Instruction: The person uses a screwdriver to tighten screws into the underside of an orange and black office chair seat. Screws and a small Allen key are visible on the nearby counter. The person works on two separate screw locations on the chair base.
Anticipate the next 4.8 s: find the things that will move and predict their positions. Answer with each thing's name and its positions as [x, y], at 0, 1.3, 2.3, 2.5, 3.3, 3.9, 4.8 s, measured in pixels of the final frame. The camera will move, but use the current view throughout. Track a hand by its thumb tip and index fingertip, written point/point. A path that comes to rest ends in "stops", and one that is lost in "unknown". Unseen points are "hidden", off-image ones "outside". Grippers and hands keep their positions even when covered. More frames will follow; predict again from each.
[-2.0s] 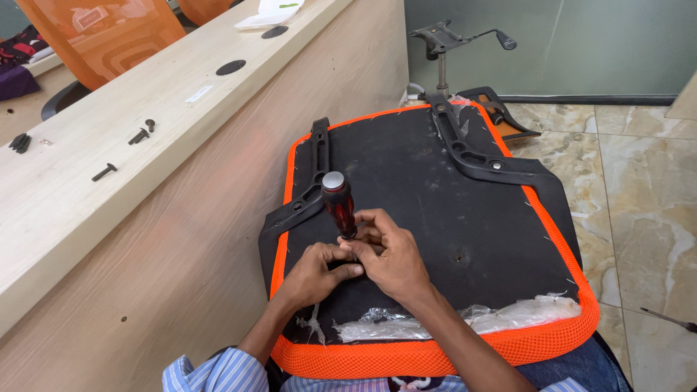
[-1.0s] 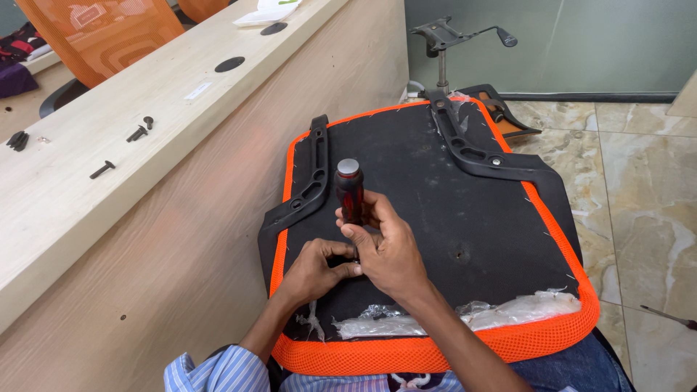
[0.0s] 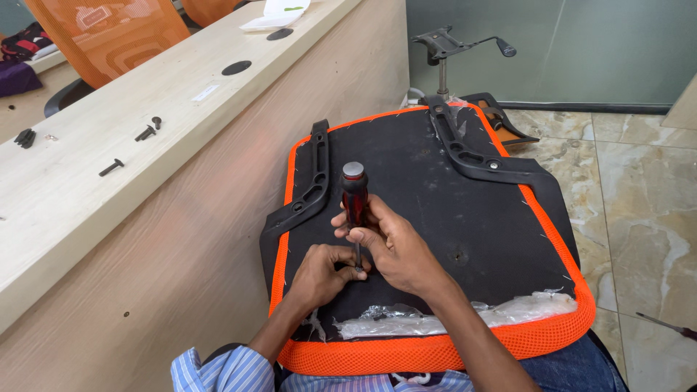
red and black screwdriver: [355, 207] [348, 215] [330, 211] [333, 202] [327, 204] [342, 207] [346, 202]
left hand: [365, 275]/[368, 268] [360, 270]/[360, 266] [358, 266]/[362, 267] [356, 266]/[360, 269] [362, 270]/[362, 259] [356, 263]/[354, 269] [363, 267]/[369, 259]
right hand: [352, 233]/[342, 208] [335, 230]/[349, 228] [313, 242]/[340, 218] [315, 232]/[342, 207] [310, 246]/[352, 219] [325, 234]/[333, 187] [339, 222]/[345, 183]

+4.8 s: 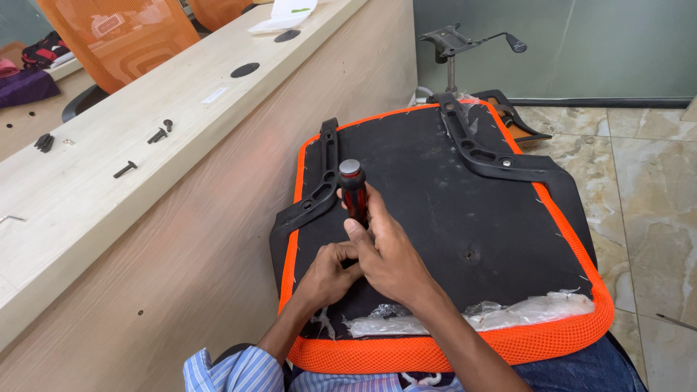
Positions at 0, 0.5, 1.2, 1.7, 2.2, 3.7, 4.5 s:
red and black screwdriver: [355, 201] [343, 210] [348, 210] [346, 209] [339, 214] [338, 213] [346, 211]
left hand: [372, 267]/[378, 259] [369, 269]/[366, 253] [370, 271]/[369, 266] [365, 267]/[366, 265] [362, 265]/[362, 263] [363, 265]/[363, 257] [363, 263]/[361, 266]
right hand: [348, 222]/[354, 183] [328, 241]/[352, 213] [336, 237]/[361, 204] [344, 228]/[352, 193] [327, 244]/[346, 208] [327, 244]/[350, 216] [333, 239]/[351, 208]

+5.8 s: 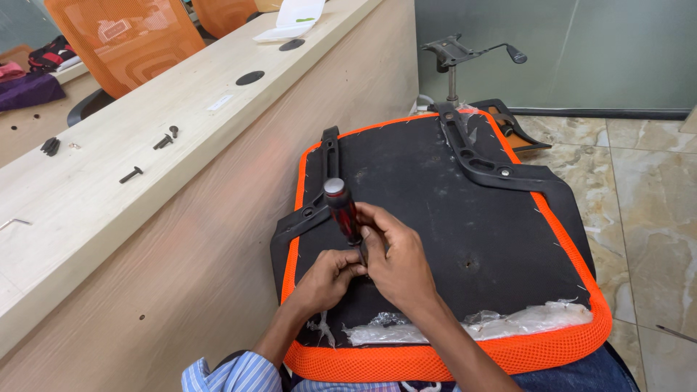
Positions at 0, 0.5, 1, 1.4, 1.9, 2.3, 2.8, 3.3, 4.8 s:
red and black screwdriver: [345, 217] [351, 215] [359, 230] [359, 207] [353, 211] [366, 211] [358, 209] [341, 223] [351, 222]
right hand: [367, 226]/[354, 203] [343, 246]/[359, 212] [340, 245]/[345, 208] [357, 229]/[361, 193] [346, 232]/[356, 197] [351, 234]/[362, 206] [357, 236]/[363, 192] [345, 252]/[349, 220] [345, 247]/[357, 213]

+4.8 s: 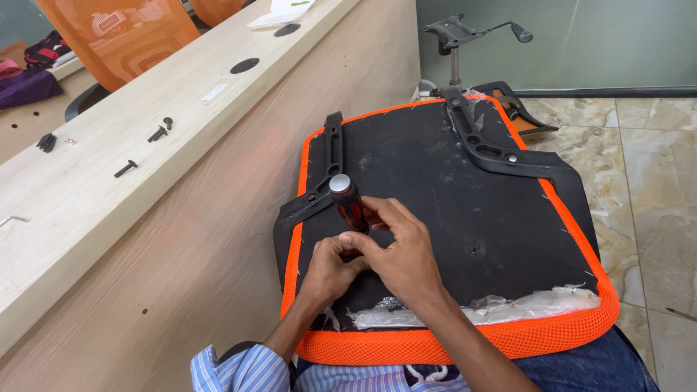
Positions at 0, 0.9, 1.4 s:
right hand: [345, 237]/[357, 203] [334, 251]/[354, 220] [356, 229]/[349, 205]

